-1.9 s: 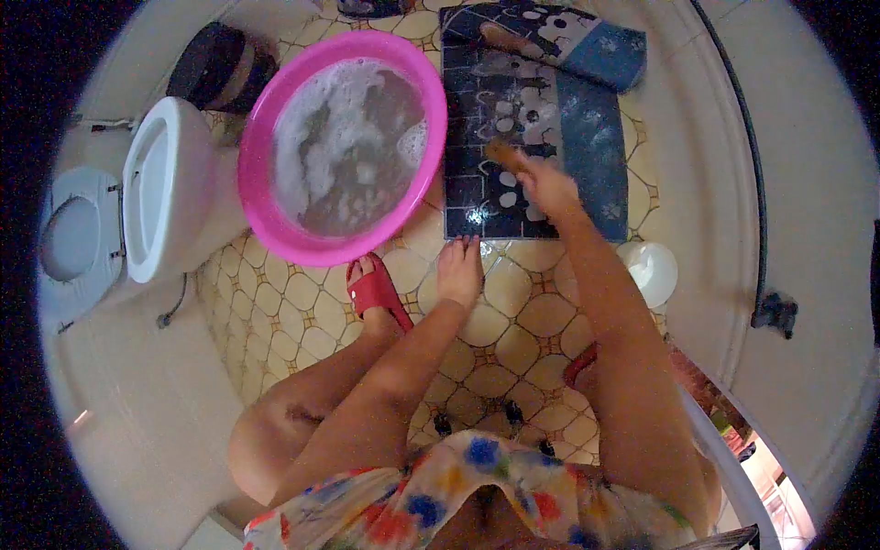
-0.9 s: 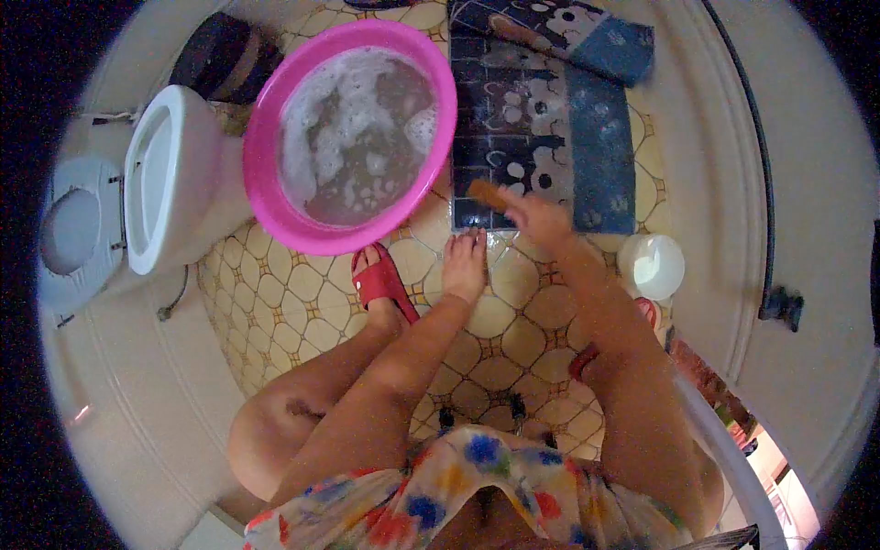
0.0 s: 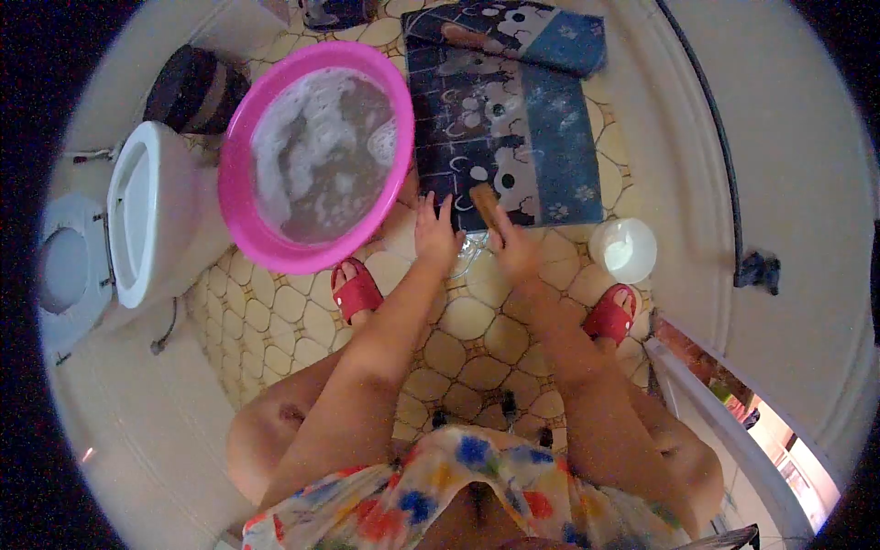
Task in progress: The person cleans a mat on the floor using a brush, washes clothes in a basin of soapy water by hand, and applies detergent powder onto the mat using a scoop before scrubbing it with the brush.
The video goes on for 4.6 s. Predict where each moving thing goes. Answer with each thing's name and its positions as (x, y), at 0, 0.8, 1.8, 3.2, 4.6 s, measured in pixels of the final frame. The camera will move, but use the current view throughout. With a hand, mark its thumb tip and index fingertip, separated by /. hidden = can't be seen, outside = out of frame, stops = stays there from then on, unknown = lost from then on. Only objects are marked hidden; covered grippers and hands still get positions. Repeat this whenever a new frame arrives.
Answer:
wooden scrub brush: (485, 205) (569, 197) (567, 202) (570, 165) (592, 170)
left hand: (461, 233)/(447, 198) (479, 226)/(458, 172) (482, 228)/(469, 166) unknown
right hand: (494, 232)/(500, 207) (557, 223)/(576, 203) (559, 226)/(578, 209) (568, 181)/(581, 162) (580, 190)/(601, 177)

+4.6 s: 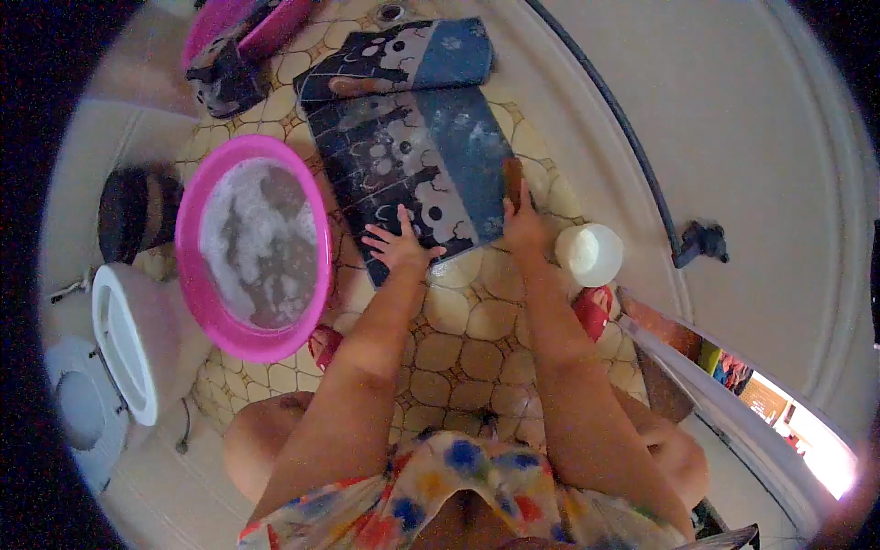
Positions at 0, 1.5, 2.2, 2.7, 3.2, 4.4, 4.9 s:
wooden scrub brush: (513, 180) (523, 190) (521, 193) (527, 187) (536, 228) (501, 140) (507, 156)
left hand: (441, 252)/(398, 205) (474, 266)/(495, 235) (479, 265)/(497, 234) (479, 261)/(497, 235) (505, 248)/(518, 224) (514, 250)/(515, 232) (507, 254)/(514, 235)
right hand: (506, 205)/(524, 183) (516, 213)/(535, 194) (515, 212)/(535, 192) (520, 204)/(539, 185) (531, 249)/(549, 234) (502, 163)/(515, 140) (506, 175)/(523, 157)

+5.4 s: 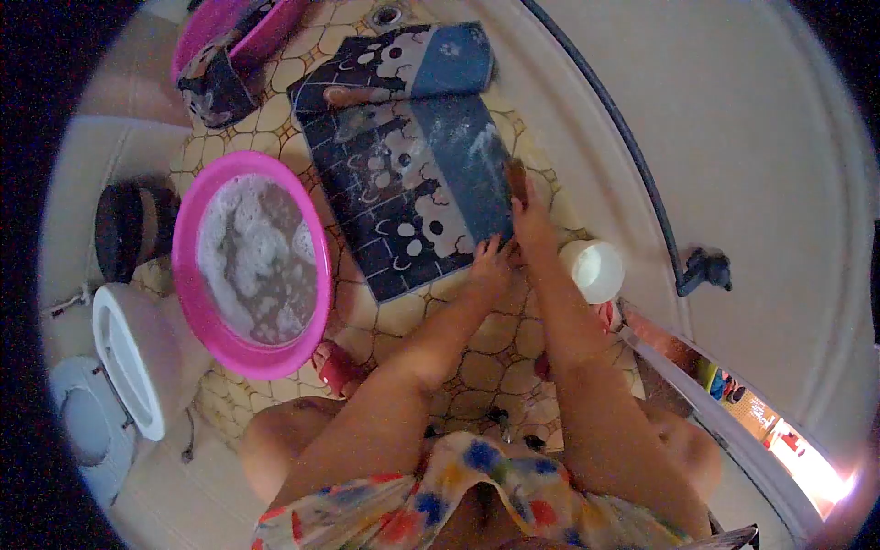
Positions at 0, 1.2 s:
wooden scrub brush: (517, 180) (411, 223)
left hand: (508, 272)/(517, 252) (421, 272)/(367, 245)
right hand: (515, 201)/(529, 180) (433, 244)/(433, 219)

